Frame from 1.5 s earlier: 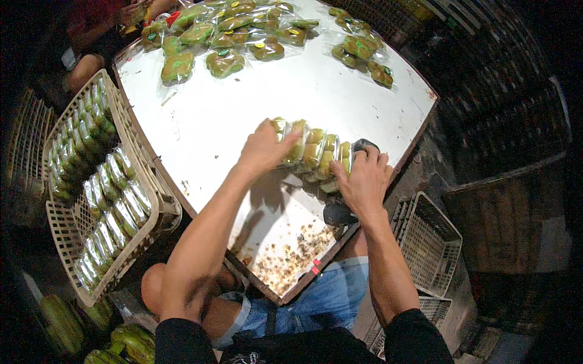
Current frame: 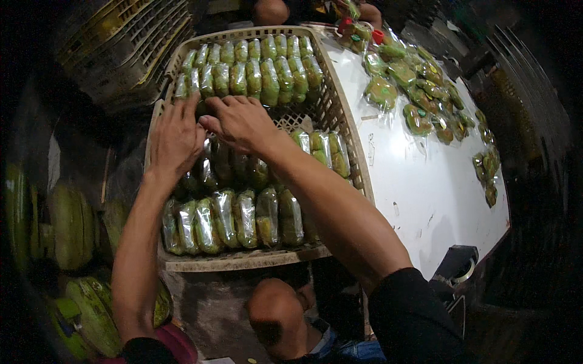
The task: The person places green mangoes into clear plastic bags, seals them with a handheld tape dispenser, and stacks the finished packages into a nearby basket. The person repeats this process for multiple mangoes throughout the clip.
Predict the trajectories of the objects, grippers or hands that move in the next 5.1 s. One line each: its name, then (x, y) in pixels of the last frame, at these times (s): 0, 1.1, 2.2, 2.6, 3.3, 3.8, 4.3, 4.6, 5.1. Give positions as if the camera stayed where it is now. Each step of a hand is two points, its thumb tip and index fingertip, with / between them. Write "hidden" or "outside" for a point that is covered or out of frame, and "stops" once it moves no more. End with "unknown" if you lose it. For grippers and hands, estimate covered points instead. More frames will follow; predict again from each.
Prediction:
row of bagged mangoes: (223, 164) (204, 157) stops
black tape dispenser: (455, 271) (455, 271) (455, 271) (455, 271) (455, 271) (458, 270) (450, 261) (455, 260) (455, 260)
bag of green mangoes: (417, 119) (419, 134) (432, 309) (441, 300) (414, 296) (422, 272) (416, 271) (421, 270) (418, 282)
left hand: (199, 135)/(192, 107) (418, 198)/(421, 134) (457, 276)/(447, 274) (453, 286)/(448, 285) (442, 292)/(444, 275) (442, 264)/(437, 262) (440, 261)/(436, 259) (445, 259)/(440, 259) (448, 278)/(449, 279)
right hand: (203, 129)/(217, 114) (451, 141)/(429, 139) (482, 299)/(478, 295) (472, 312)/(483, 299) (439, 292)/(449, 288) (453, 281)/(466, 279) (455, 270)/(448, 272) (435, 297)/(427, 301) (444, 287)/(443, 269)

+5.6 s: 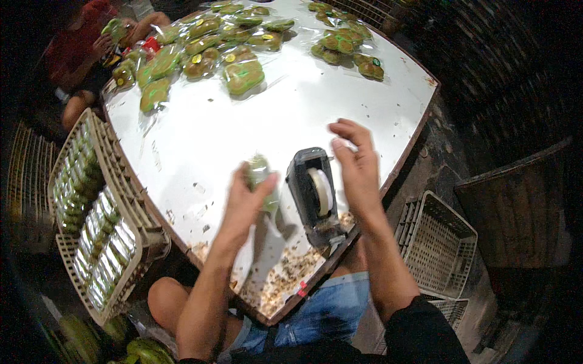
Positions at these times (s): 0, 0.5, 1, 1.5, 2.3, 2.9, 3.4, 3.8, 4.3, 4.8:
bag of green mangoes: (262, 185) (274, 198) stops
bag of green mangoes: (369, 66) (369, 69) (327, 94) (275, 127) (207, 272) (213, 334) (218, 346) (227, 325) (215, 318) (223, 316)
bag of green mangoes: (340, 40) (337, 40) (297, 62) (194, 187) stops
bag of green mangoes: (326, 54) (327, 55) (295, 95) hidden hidden (210, 205) stops
left hand: (271, 176)/(251, 166) (241, 170)/(226, 164) (244, 191)/(233, 172) (181, 210)/(188, 192) (152, 220)/(175, 197) (176, 283)/(196, 268) (194, 259)/(204, 256) (232, 271)/(239, 253) (226, 279)/(216, 254) (234, 269)/(194, 231)
right hand: (328, 151)/(327, 136) (344, 48)/(369, 42) (295, 85)/(300, 72) (285, 117)/(310, 109) (252, 262)/(269, 215) (278, 273)/(281, 267) (296, 274)/(286, 262) (268, 272)/(273, 248) (258, 274)/(247, 265) (265, 275)/(249, 271)

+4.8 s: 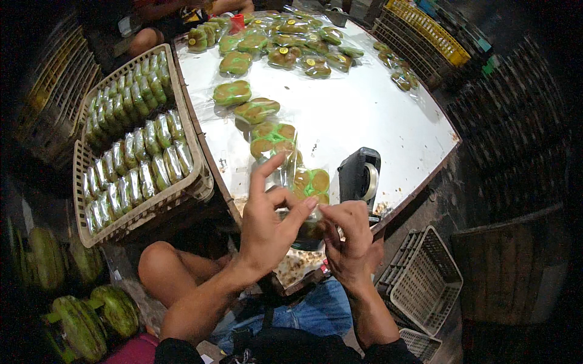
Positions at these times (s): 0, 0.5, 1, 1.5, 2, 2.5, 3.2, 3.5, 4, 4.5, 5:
bag of green mangoes: (312, 185) (312, 185) (312, 185) (312, 185) (312, 185) (351, 176) stops
bag of green mangoes: (310, 229) (304, 209) (310, 203) (311, 214) (267, 184) (338, 175) (328, 178) stops
bag of green mangoes: (272, 140) (272, 140) (272, 140) (272, 140) (272, 140) (272, 140) (259, 179) (296, 214) (295, 232) (275, 223) (286, 219)
left hand: (310, 205)/(286, 164) (302, 184)/(289, 188) (307, 178)/(292, 179) (308, 191)/(294, 195) (270, 197)/(256, 169) (345, 160)/(331, 164) (219, 137)/(235, 140) (271, 185)/(273, 181) (310, 214)/(271, 174) (299, 203)/(291, 195) (296, 208)/(261, 156)
right hand: (323, 224)/(323, 208) (348, 194)/(357, 182) (377, 195)/(377, 203) (320, 216)/(326, 213) (293, 194)/(301, 180) (366, 170)/(366, 151) (273, 191)/(283, 149) (334, 198)/(339, 187) (367, 203)/(360, 195) (293, 223)/(301, 190) (316, 221)/(312, 202)

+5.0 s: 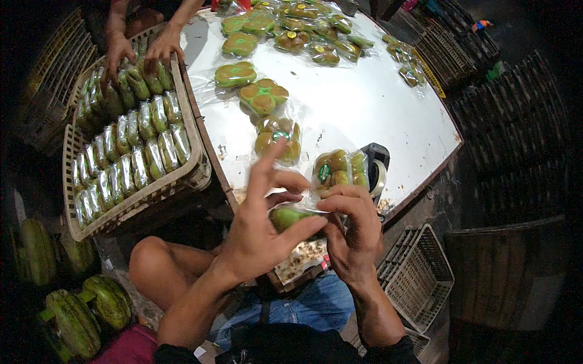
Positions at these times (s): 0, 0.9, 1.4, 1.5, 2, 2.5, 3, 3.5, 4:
bag of green mangoes: (297, 219) (324, 209) (320, 206) (319, 212) (271, 165) (246, 161) (282, 163) (322, 167) (322, 167)
bag of green mangoes: (277, 139) (277, 139) (277, 139) (277, 139) (277, 139) (312, 126) (357, 192) (351, 225) (338, 238)
left hand: (307, 207)/(270, 148) (309, 180)/(293, 185) (309, 178)/(295, 182) (312, 184)/(299, 188) (267, 178)/(259, 152) (256, 167)/(241, 145) (333, 143)/(336, 146) (307, 182)/(314, 191) (335, 206)/(310, 168)
right hand: (325, 220)/(325, 202) (377, 200)/(373, 209) (343, 229)/(340, 233) (335, 225)/(334, 224) (302, 168)/(305, 162) (315, 133)/(340, 123) (372, 201)/(390, 178) (393, 211)/(392, 206) (386, 212)/(384, 206)

